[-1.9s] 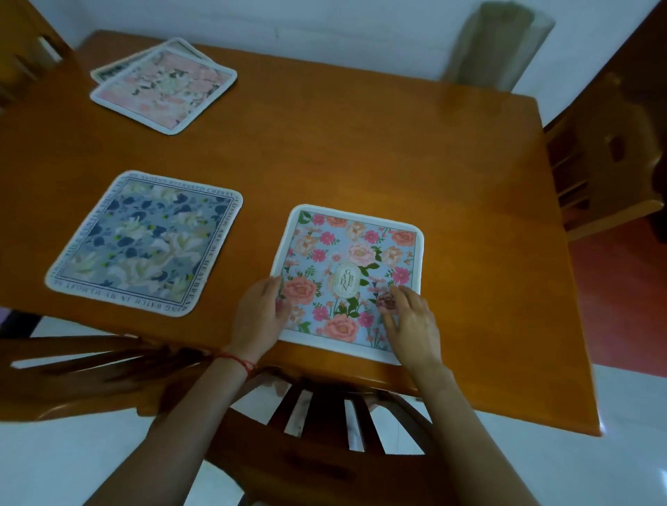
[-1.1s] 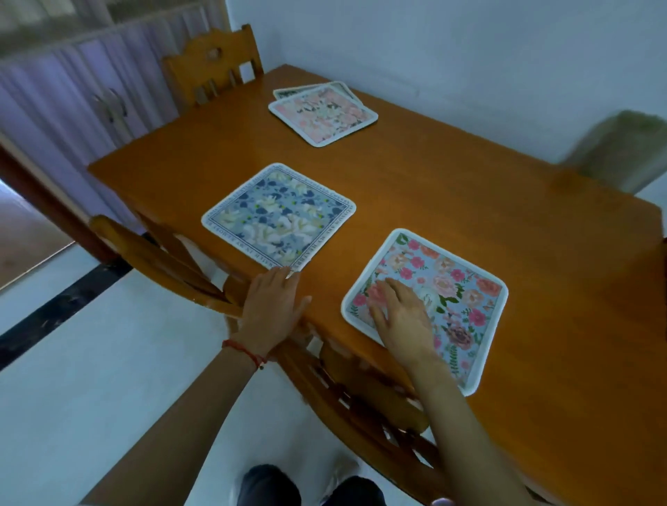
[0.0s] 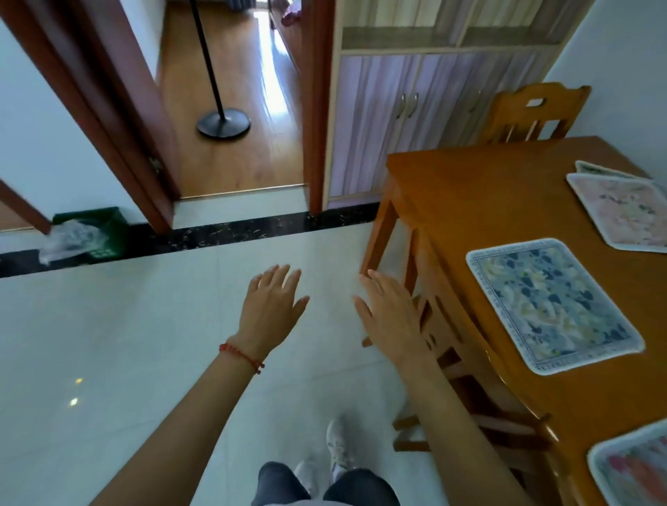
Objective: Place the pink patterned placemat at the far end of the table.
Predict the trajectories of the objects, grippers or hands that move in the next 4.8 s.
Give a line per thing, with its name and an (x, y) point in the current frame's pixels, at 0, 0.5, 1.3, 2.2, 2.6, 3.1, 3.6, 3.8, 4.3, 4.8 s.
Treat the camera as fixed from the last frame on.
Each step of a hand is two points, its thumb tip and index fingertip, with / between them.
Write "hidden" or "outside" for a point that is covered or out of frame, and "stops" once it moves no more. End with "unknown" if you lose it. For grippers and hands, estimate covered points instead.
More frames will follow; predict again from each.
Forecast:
left hand: (300, 307)/(291, 281) (275, 279)/(263, 259) (256, 178)/(249, 161) (307, 107)/(305, 95) (339, 81)/(339, 86) (388, 89)/(391, 93) (436, 88)/(439, 93) (451, 88)/(454, 92) (492, 79)/(497, 85) (533, 104)/(543, 104)
right hand: (354, 293)/(361, 276) (319, 259)/(322, 242) (292, 144)/(299, 156) (335, 93)/(339, 98) (361, 83)/(366, 89) (403, 99)/(412, 102) (448, 99)/(457, 102) (464, 92)/(472, 100) (499, 88)/(508, 93) (540, 112)/(549, 122)

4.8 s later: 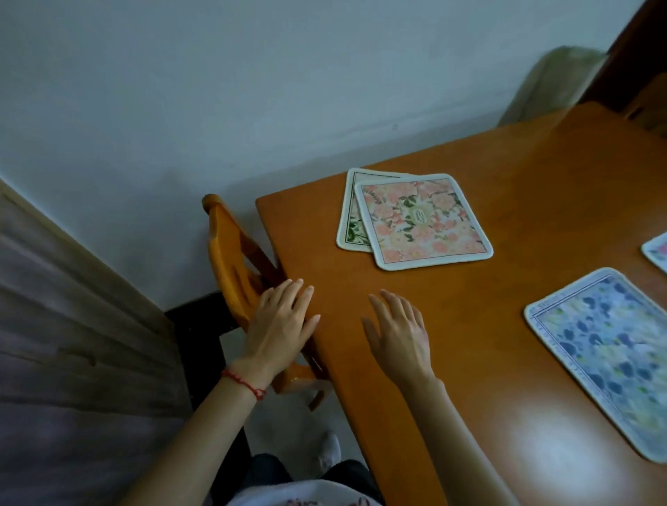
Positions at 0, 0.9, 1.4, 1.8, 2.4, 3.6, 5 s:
pink floral placemat: (422, 219) (422, 219) (422, 219) (416, 218) (417, 223) (416, 228) (448, 305)
left hand: (316, 315)/(304, 292) (358, 253)/(355, 235) (373, 237)/(366, 222) (376, 221)/(365, 214) (371, 227)/(362, 218) (366, 225)/(365, 218) (395, 263)/(400, 254)
right hand: (367, 315)/(375, 299) (422, 259)/(435, 251) (438, 232)/(446, 227) (451, 221)/(459, 215) (463, 217)/(469, 211) (469, 225)/(472, 223) (508, 346)/(517, 350)

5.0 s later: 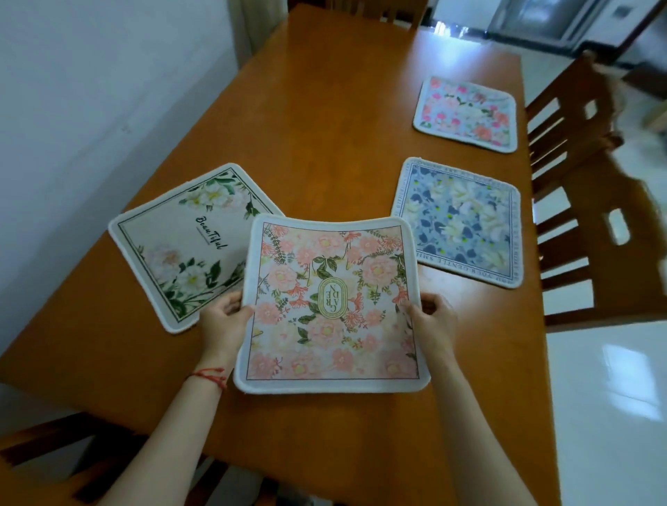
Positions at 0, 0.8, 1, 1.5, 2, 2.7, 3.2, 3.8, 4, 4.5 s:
pink floral placemat: (332, 300) (466, 355) (505, 378) (585, 447) outside outside outside outside outside outside
left hand: (253, 308)/(250, 292) (382, 329)/(377, 314) (419, 342)/(413, 327) (500, 375)/(493, 360) (605, 454)/(604, 439) outside outside outside outside outside
right hand: (403, 300)/(410, 296) (536, 379)/(545, 378) (574, 411)/(584, 411) outside outside outside outside outside outside outside

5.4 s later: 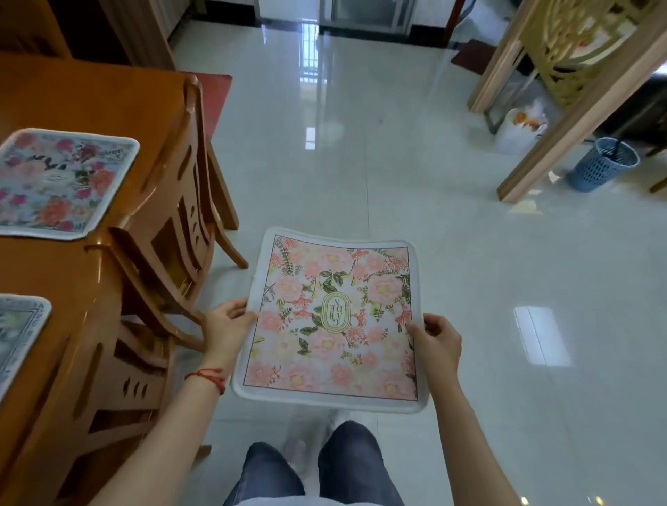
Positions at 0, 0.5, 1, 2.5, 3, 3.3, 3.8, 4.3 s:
pink floral placemat: (335, 313) (354, 180) (319, 104) outside outside outside outside outside
left hand: (255, 312)/(255, 297) (290, 182)/(284, 174) (268, 105)/(266, 101) outside outside outside outside outside
right hand: (409, 323)/(414, 317) (412, 181)/(415, 179) (367, 104)/(370, 103) outside outside outside outside outside

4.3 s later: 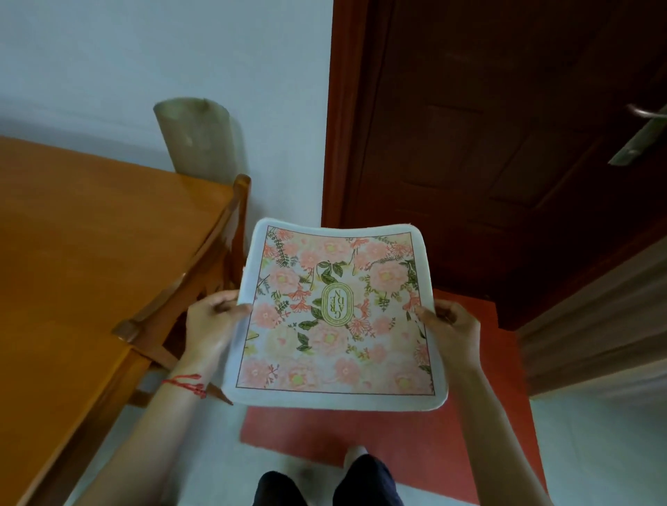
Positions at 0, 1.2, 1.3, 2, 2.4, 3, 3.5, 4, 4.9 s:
pink floral placemat: (336, 309) (236, 214) (220, 210) (143, 221) (124, 235) (125, 253) (130, 265) (119, 266) (122, 267)
left hand: (251, 308)/(251, 293) (170, 232)/(164, 226) (152, 232)/(145, 227) (72, 248)/(63, 247) (60, 262)/(50, 264) (66, 282)/(59, 285) (74, 297)/(65, 307) (62, 300)/(56, 311) (68, 300)/(63, 313)
right hand: (415, 308)/(421, 304) (289, 164)/(291, 155) (272, 160)/(273, 151) (180, 161)/(178, 153) (153, 173)/(152, 169) (144, 195)/(144, 192) (155, 209)/(156, 208) (145, 210)/(147, 210) (148, 211)/(149, 210)

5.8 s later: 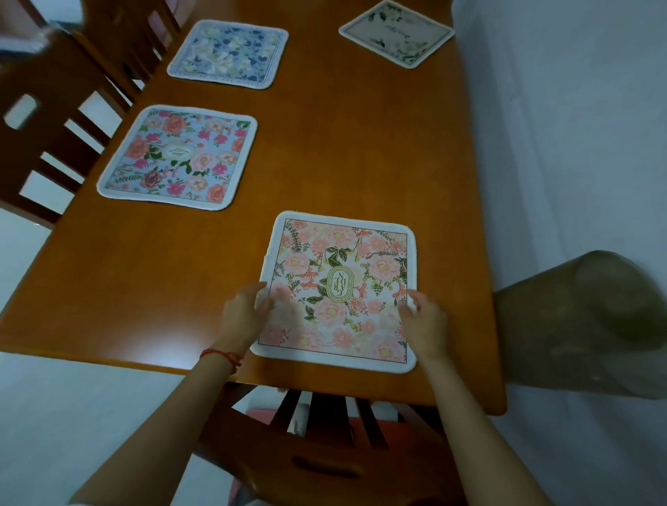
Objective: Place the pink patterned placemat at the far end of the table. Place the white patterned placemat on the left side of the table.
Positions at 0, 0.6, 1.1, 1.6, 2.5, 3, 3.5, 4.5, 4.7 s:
left hand: (274, 293)/(265, 282) (226, 329)/(210, 303) (52, 409)/(27, 389) outside outside outside outside outside outside
right hand: (401, 301)/(408, 290) (318, 303)/(320, 276) (135, 349)/(142, 314) outside outside outside outside outside outside

